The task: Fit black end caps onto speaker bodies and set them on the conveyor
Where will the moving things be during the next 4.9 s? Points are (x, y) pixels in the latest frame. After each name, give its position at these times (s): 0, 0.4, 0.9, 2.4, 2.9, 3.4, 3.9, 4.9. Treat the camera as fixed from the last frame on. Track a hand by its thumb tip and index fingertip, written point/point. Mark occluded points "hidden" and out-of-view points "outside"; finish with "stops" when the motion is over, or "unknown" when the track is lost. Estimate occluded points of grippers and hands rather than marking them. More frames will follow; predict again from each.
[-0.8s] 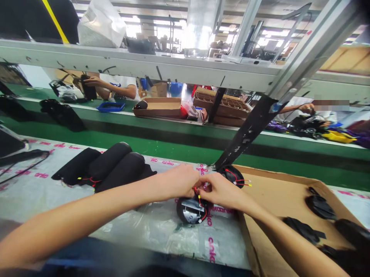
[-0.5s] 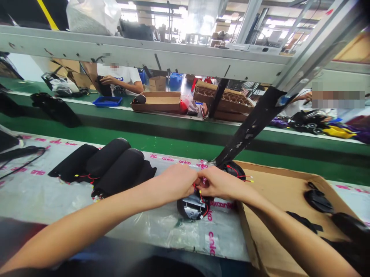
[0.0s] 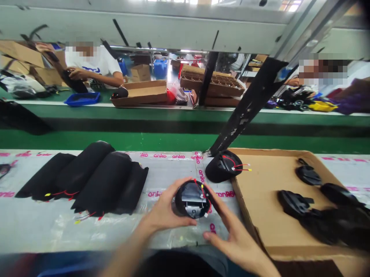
black cylindrical speaker body: (191, 200) (191, 188) (190, 196) (186, 203) (187, 203) (187, 202) (186, 203) (186, 205)
left hand: (197, 232)/(191, 179) (197, 205)/(187, 169) (193, 211)/(187, 177) (190, 186)/(197, 186) (189, 187)/(195, 185) (187, 189)/(189, 179) (181, 185)/(184, 182) (182, 183)/(184, 186)
right hand: (209, 227)/(211, 189) (197, 201)/(202, 177) (196, 208)/(201, 184) (188, 219)/(191, 187) (206, 190)/(197, 191) (196, 189)/(195, 188) (195, 186)/(197, 188) (196, 189)/(200, 195)

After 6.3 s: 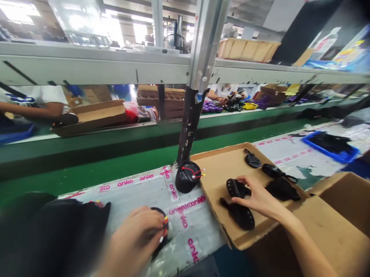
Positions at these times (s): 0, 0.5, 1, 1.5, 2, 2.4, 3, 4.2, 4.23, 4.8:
black cylindrical speaker body: (157, 229) (154, 235) (152, 237) (153, 230) (159, 232) (156, 232) (151, 234) (150, 232) (150, 232) (147, 237)
black end cap with strap: (237, 189) (235, 197) (199, 217) (179, 217) (176, 225) (180, 218) (176, 226) (165, 235) (164, 236) (144, 233)
left hand: (160, 228)/(163, 233) (160, 220)/(161, 222) (160, 220)/(162, 223) (166, 218)/(168, 221) (165, 219)/(167, 226) (166, 219)/(167, 223) (161, 221)/(162, 222) (161, 230)/(160, 232) (160, 232)/(160, 234) (138, 212)/(154, 208)
right hand: (233, 195)/(236, 180) (232, 194)/(234, 190) (216, 207)/(200, 198) (193, 231)/(180, 189) (185, 254)/(179, 206) (193, 227)/(182, 196) (188, 240)/(181, 203) (170, 269)/(172, 202) (166, 273)/(172, 202) (165, 234)/(164, 201)

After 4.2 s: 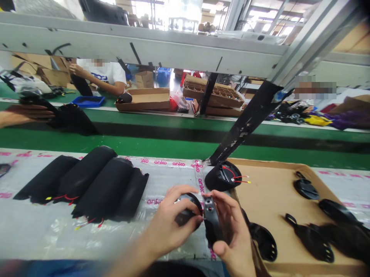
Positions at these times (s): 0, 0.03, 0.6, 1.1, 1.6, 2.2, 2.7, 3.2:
black end cap with strap: (212, 220) (211, 220) (187, 208) (190, 208) (190, 211) stops
left hand: (198, 213)/(198, 215) (196, 214)/(197, 216) (182, 190)/(193, 192) (174, 193)/(186, 188) (166, 201)/(177, 189) (175, 235)/(175, 193) (177, 222)/(181, 195) (174, 195)/(191, 192)
right hand: (214, 250)/(214, 194) (210, 251)/(214, 194) (201, 218)/(202, 190) (202, 211)/(201, 194) (198, 216)/(197, 201) (199, 212)/(197, 201) (199, 211)/(196, 200) (197, 228)/(198, 201)

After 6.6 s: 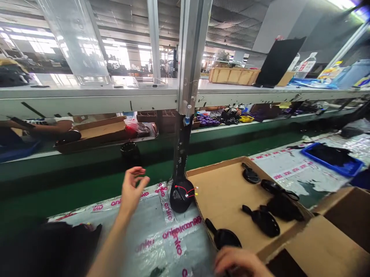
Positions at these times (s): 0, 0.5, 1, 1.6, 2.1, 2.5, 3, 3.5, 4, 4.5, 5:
black cylindrical speaker body: (182, 195) (166, 212) (134, 266) (133, 265) (135, 260) (133, 260) (133, 261) (133, 262) (129, 264) (126, 268) (130, 271)
black end cap with strap: (227, 240) (228, 241) (179, 260) (180, 263) (168, 234) (169, 241) (163, 245) (160, 251) (160, 253) (152, 264) (133, 264)
left hand: (150, 176)/(141, 166) (179, 227)/(161, 195) outside/(117, 247) (138, 256)/(133, 262) (137, 247)/(139, 252) (140, 246)/(138, 252) (141, 246)/(140, 244) (143, 255)/(141, 254) (130, 260)/(138, 265) (132, 256)/(134, 259) (106, 271)/(118, 240)
right hand: (230, 249)/(225, 235) (231, 232)/(228, 232) (191, 247)/(182, 234) outside/(172, 235) (180, 223)/(160, 220) (178, 246)/(166, 220) (168, 252)/(163, 223) (161, 265)/(157, 228) (167, 251)/(157, 225) outside/(152, 228) outside/(137, 233)

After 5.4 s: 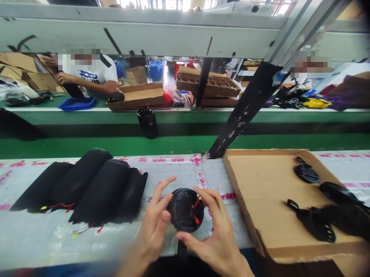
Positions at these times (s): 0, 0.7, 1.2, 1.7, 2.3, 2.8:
left hand: (168, 210)/(183, 197) (163, 204)/(171, 192) (172, 193)/(175, 192) (170, 192)/(187, 189) (171, 193)/(188, 191) (171, 193)/(189, 188)
right hand: (176, 231)/(195, 188) (196, 210)/(197, 196) (196, 211)/(195, 199) (196, 219)/(196, 200) (194, 213)/(195, 201) (195, 212)/(195, 200)

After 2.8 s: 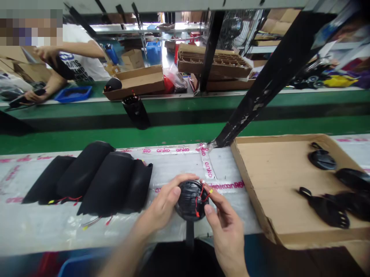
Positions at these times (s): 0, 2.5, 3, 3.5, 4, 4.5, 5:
black cylindrical speaker body: (191, 202) (164, 112) stops
black cylindrical speaker body: (108, 182) (120, 203) (198, 207) (191, 206) (194, 205) stops
black end cap with strap: (191, 199) (161, 97) stops
left hand: (179, 186)/(197, 179) (129, 214)/(130, 174) (195, 245)/(189, 172) (184, 201)/(184, 181) (195, 196)/(197, 184) (195, 196)/(199, 187) (192, 198)/(193, 183)
right hand: (204, 204)/(203, 191) (194, 220)/(201, 187) (200, 229)/(193, 187) (203, 219)/(201, 187) (198, 217)/(205, 193) (200, 184)/(201, 190) (203, 189)/(198, 190)

